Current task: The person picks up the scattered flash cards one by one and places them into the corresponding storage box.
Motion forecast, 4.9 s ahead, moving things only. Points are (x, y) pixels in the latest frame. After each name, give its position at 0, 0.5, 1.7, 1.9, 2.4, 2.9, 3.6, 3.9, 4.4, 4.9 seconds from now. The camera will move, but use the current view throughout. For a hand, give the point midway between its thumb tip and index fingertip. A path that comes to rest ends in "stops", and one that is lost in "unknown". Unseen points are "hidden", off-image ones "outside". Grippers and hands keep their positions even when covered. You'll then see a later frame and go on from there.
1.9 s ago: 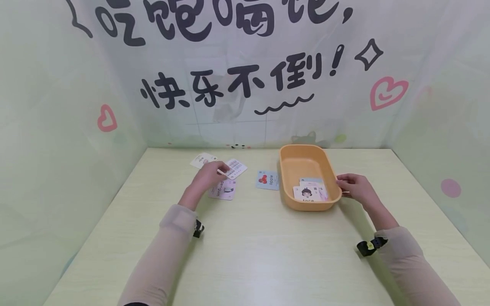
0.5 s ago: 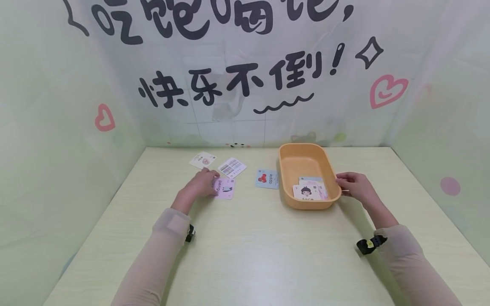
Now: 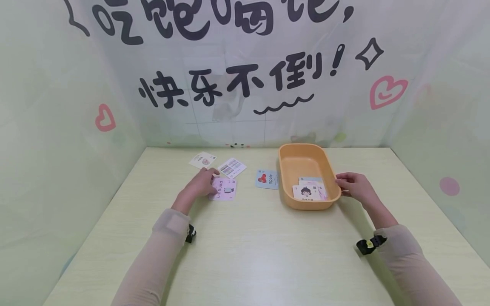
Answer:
pink penguin flash card: (224, 189) (227, 185) (235, 182) (237, 181) (242, 178) (249, 173) (266, 169) (273, 168) (284, 173) (295, 177)
left hand: (211, 182) (212, 177) (218, 175) (220, 174) (225, 171) (232, 166) (249, 161) (255, 160) (267, 165) (278, 168)

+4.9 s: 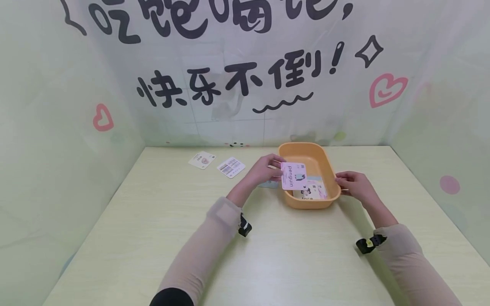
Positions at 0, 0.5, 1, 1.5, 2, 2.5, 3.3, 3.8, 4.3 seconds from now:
pink penguin flash card: (294, 176) (300, 180) (306, 183) (310, 185) (312, 187) stops
left hand: (277, 167) (284, 172) (291, 174) (296, 177) (298, 179) (290, 173) (264, 165) (259, 174) (258, 182)

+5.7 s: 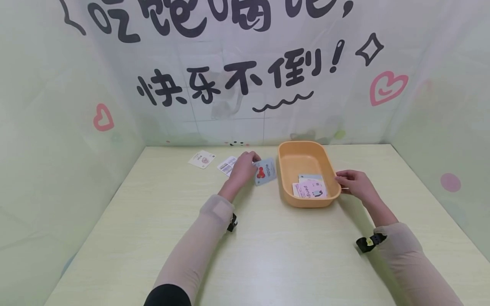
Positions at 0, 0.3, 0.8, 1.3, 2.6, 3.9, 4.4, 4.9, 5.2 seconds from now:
blue apple flash card: (265, 171) (266, 166) (269, 158) (285, 162) (313, 187) (305, 190) stops
left hand: (251, 164) (252, 159) (253, 152) (269, 155) (299, 178) (224, 165) (217, 165) (223, 167) (222, 165)
right hand: (327, 176) (327, 176) (327, 176) (327, 177) (316, 176) (303, 176) stops

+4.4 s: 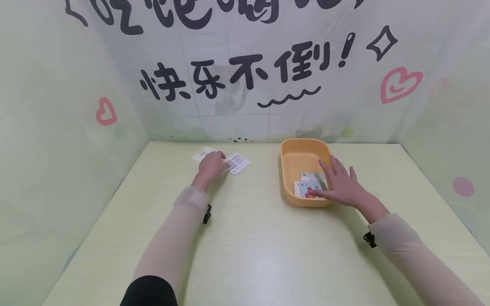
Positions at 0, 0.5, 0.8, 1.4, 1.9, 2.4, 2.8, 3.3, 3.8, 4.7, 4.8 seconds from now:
white flash card with lines of text: (237, 163) (238, 162) (238, 162) (241, 161) (250, 155) (269, 154) (285, 161) (298, 167) (307, 177) (311, 189) (310, 191)
left hand: (221, 162) (226, 164) (226, 162) (225, 157) (234, 151) (252, 149) (269, 153) (283, 159) (293, 169) (298, 178) (296, 175)

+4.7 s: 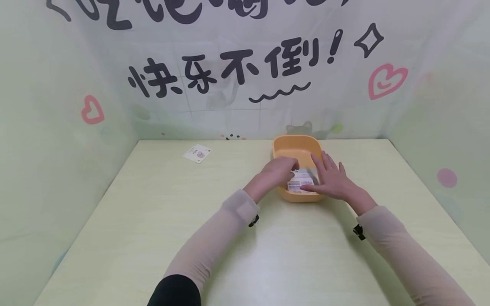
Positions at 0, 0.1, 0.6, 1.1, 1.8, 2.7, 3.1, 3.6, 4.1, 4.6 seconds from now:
cream ear flash card: (198, 153) (198, 153) (198, 153) (198, 153) (201, 151) (207, 159) (209, 157) (218, 151) (240, 148) (274, 156)
left hand: (288, 172) (286, 169) (259, 154) (217, 151) (189, 158) (188, 157) (190, 154) (199, 148) (221, 143) (254, 148)

